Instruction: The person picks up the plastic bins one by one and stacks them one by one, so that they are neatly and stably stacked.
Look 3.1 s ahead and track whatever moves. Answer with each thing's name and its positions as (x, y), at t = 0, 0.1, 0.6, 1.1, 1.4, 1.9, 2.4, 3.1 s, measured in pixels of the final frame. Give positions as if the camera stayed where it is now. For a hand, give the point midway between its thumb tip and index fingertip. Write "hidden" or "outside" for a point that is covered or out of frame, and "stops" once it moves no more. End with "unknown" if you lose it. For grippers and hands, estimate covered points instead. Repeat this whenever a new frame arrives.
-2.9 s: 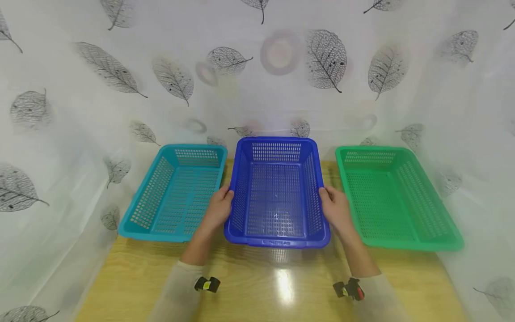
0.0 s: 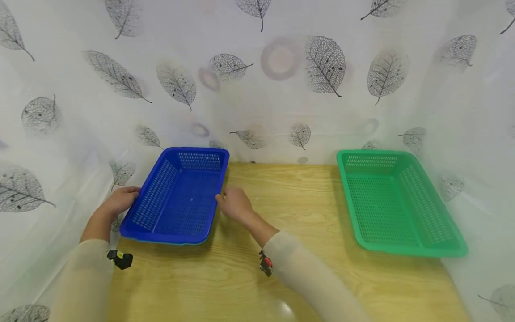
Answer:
dark blue plastic basket: (180, 196) (180, 196) (183, 197) (199, 198) (213, 198) (241, 199) (266, 200) (268, 199)
teal plastic basket: (180, 200) (180, 200) (183, 201) (199, 202) (213, 203) (241, 203) (265, 204) (268, 204)
right hand: (219, 200) (218, 201) (215, 206) (234, 208) (248, 207) (280, 205) (306, 203) (311, 202)

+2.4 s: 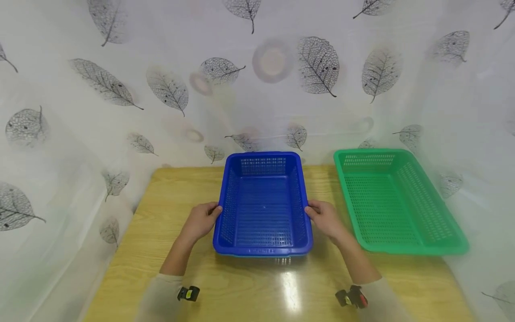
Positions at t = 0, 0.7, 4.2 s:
left hand: (220, 206) (222, 202) (330, 182)

